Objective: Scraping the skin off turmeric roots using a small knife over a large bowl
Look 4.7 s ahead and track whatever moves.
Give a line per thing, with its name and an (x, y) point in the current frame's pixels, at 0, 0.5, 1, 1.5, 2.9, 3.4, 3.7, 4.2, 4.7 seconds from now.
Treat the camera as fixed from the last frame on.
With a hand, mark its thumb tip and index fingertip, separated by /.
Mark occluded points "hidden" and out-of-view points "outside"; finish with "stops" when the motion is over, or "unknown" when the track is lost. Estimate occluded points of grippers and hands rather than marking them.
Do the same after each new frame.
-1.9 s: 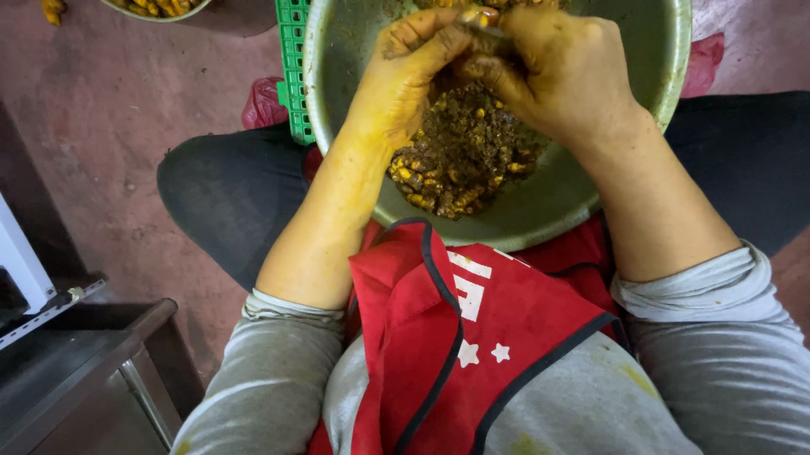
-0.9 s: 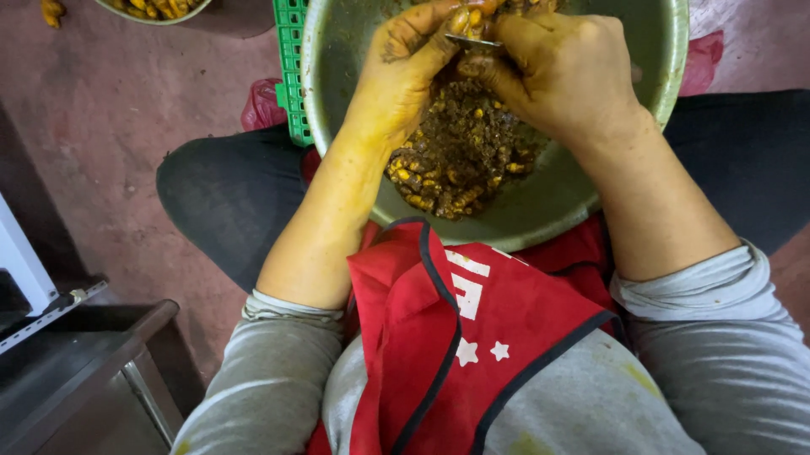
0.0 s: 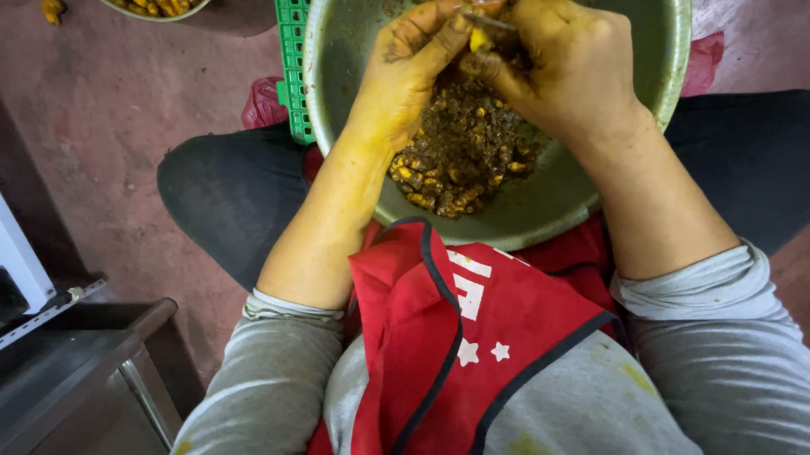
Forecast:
small paring knife: (496, 23) (503, 13) (493, 30) (496, 16) hidden (494, 14) (487, 21) (469, 41) (453, 55)
small turmeric root: (478, 33) (470, 29) (473, 27) (481, 35) (468, 20) (475, 28) (472, 25) (470, 19) (454, 10)
left hand: (471, 23)/(492, 5) (463, 21)/(476, 11) (463, 27)/(470, 8) (473, 32)/(475, 20) (458, 19)/outside (469, 28)/(465, 8) (463, 21)/(462, 4) (461, 20)/(460, 3) (439, 4)/outside
right hand: (480, 53)/(515, 30) (474, 63)/(520, 31) (478, 52)/(519, 45) (477, 53)/(517, 32) (475, 52)/(519, 15) (480, 48)/(515, 28) (478, 45)/(509, 27) (475, 54)/(503, 54) (460, 79)/(482, 55)

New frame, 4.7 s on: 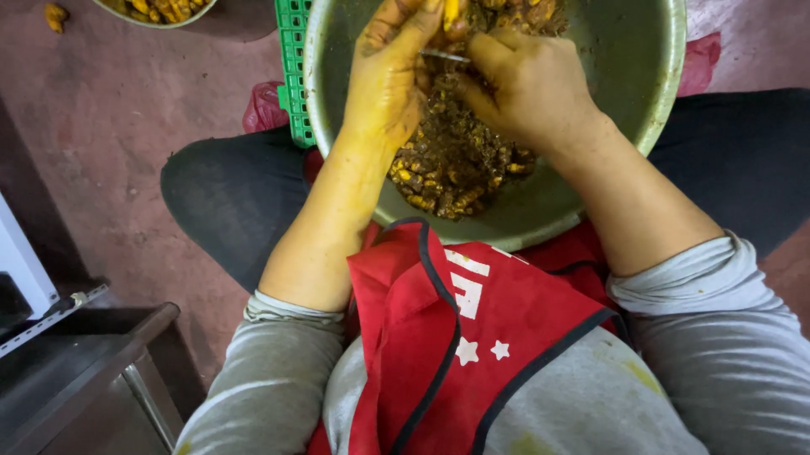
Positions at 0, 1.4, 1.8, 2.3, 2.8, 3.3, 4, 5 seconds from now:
small paring knife: (452, 57) (486, 39) (483, 33) (481, 25) (478, 15) hidden hidden (471, 24)
small turmeric root: (452, 13) (467, 23) (461, 23) (457, 15) (463, 10) (472, 8) (475, 4) (449, 16)
left hand: (437, 7)/outside (458, 29)/(463, 12) (453, 19)/outside (442, 11)/outside (453, 23)/outside (469, 31)/(452, 11) (459, 20)/outside (458, 29)/(434, 8)
right hand: (458, 81)/(480, 57) (478, 51)/(517, 56) (474, 59)/(504, 47) (498, 20)/(493, 19) (476, 32)/(473, 32) (487, 13)/(474, 29) (498, 17)/(498, 45) (480, 47)/(478, 6)

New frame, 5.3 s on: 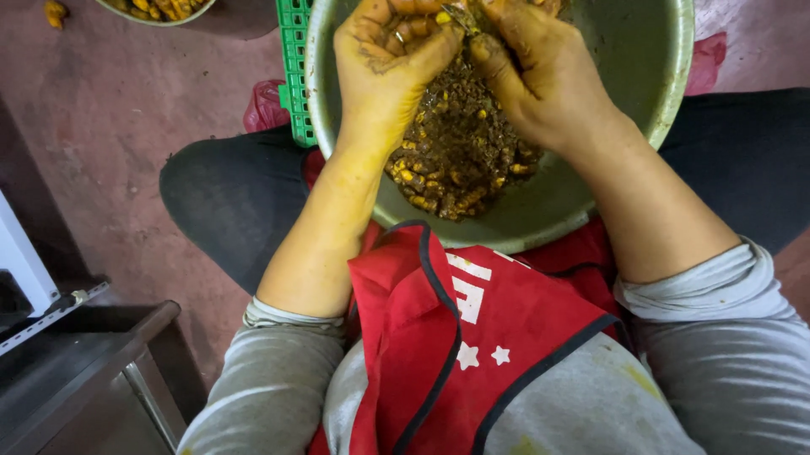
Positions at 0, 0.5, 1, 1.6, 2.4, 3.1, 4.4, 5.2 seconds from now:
small paring knife: (468, 24) (472, 20) (473, 21) (475, 12) outside (476, 21) (482, 24) (477, 37)
small turmeric root: (447, 16) (449, 18) (454, 12) (460, 13) (469, 11) (471, 7) (472, 10) (468, 18)
left hand: (459, 31)/(431, 12) (460, 34)/(434, 12) (458, 26)/(451, 9) (463, 24)/(446, 13) (464, 32)/(460, 1) (460, 32)/(444, 1) (470, 37)/(459, 4) (457, 23)/(456, 7)
right hand: (477, 42)/(464, 6) (482, 42)/(475, 6) (482, 43)/(474, 3) (481, 36)/(487, 4) (502, 16)/outside (485, 43)/(483, 30) (487, 45)/(482, 24) (487, 54)/(483, 29)

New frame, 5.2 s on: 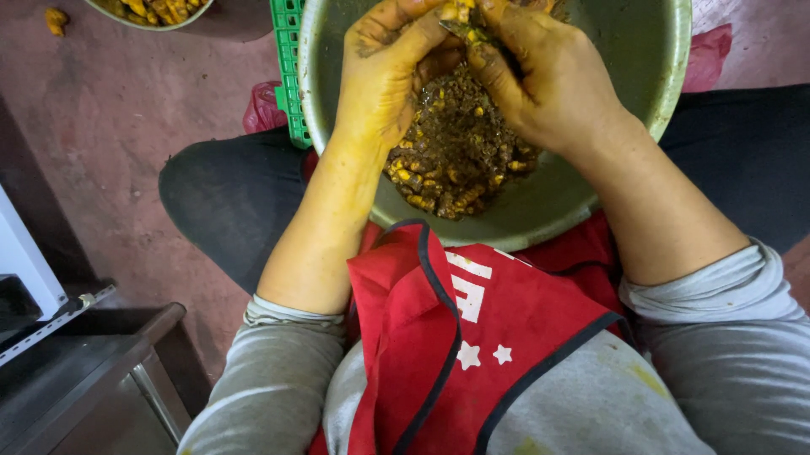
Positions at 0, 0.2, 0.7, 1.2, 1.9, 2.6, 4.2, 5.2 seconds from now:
small paring knife: (468, 33) hidden hidden hidden (479, 43) hidden (489, 38) (479, 76)
small turmeric root: (459, 14) (471, 27) (468, 19) (455, 14) (469, 25) (464, 16) hidden hidden
left hand: (448, 19)/(447, 3) (460, 31)/(458, 8) (454, 22)/(457, 2) (447, 17)/outside (458, 28)/(461, 12) (452, 24)/outside outside (414, 119)/(418, 20)
right hand: (478, 50)/(475, 24) (490, 23)/(481, 11) (489, 21)/(496, 41) (502, 30)/(492, 10) (478, 53)/(512, 48) (509, 20)/(516, 36) (496, 56)/(518, 64) (526, 124)/(489, 64)

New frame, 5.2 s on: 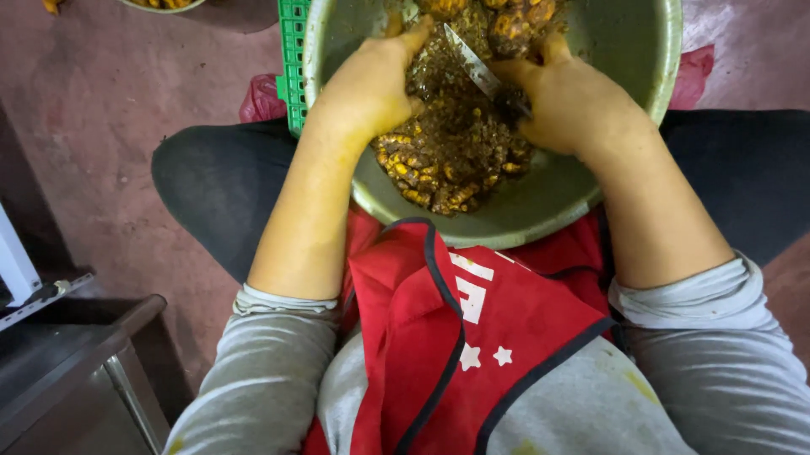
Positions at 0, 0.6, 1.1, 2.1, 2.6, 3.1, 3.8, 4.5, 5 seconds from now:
small paring knife: (482, 75) (471, 77) (507, 45) (495, 27) (496, 18) (496, 9) (491, 11) (479, 31) (475, 49)
knobby turmeric root: hidden hidden (445, 52) (468, 39) (462, 35) (468, 36) (473, 35) (469, 32) (467, 26)
left hand: (417, 112)/(427, 15) (385, 94)/(396, 85) (452, 38)/(440, 35) (449, 20)/(440, 16) (451, 18)/(453, 19) (462, 27)/(464, 3) (463, 30)/(466, 12) (460, 35)/outside (462, 27)/outside
right hand: (526, 124)/(492, 64) (506, 114)/(507, 91) (514, 80)/(523, 55) (461, 57)/(511, 39) (464, 68)/(500, 36) (460, 70)/(499, 5) (454, 71)/(502, 15) (455, 70)/(492, 25) (470, 68)/(504, 48)

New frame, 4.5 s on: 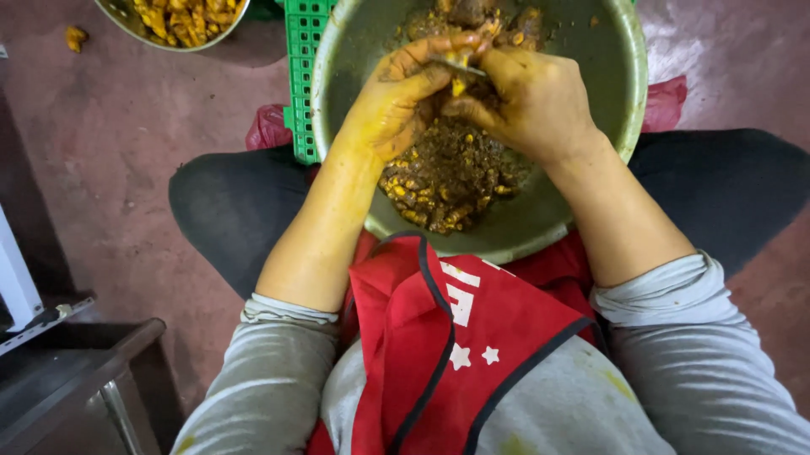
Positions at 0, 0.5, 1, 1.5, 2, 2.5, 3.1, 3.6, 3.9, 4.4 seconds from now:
small paring knife: (468, 70) (465, 85) (469, 77) (473, 71) (476, 50) (474, 63) (468, 78) (461, 91) (473, 66) (468, 80)
knobby turmeric root: (459, 71) (458, 66) (458, 73) (462, 71) (453, 56) (466, 59) (459, 54) (455, 60) (460, 64) (453, 58)
left hand: (452, 74)/(474, 38) (454, 67)/(475, 40) (454, 77)/(473, 42) (454, 69)/(467, 38) (444, 51)/(453, 21) (455, 61)/(460, 32) (452, 56)/(455, 31) (443, 52)/(449, 35) (452, 50)/(452, 38) (444, 51)/(445, 40)
right hand: (448, 103)/(480, 64) (461, 101)/(491, 83) (449, 105)/(489, 80) (450, 103)/(493, 78) (481, 70)/(490, 63) (462, 96)/(493, 69) (458, 89)/(496, 83) (465, 99)/(491, 92) (469, 91)/(489, 59) (473, 98)/(493, 87)

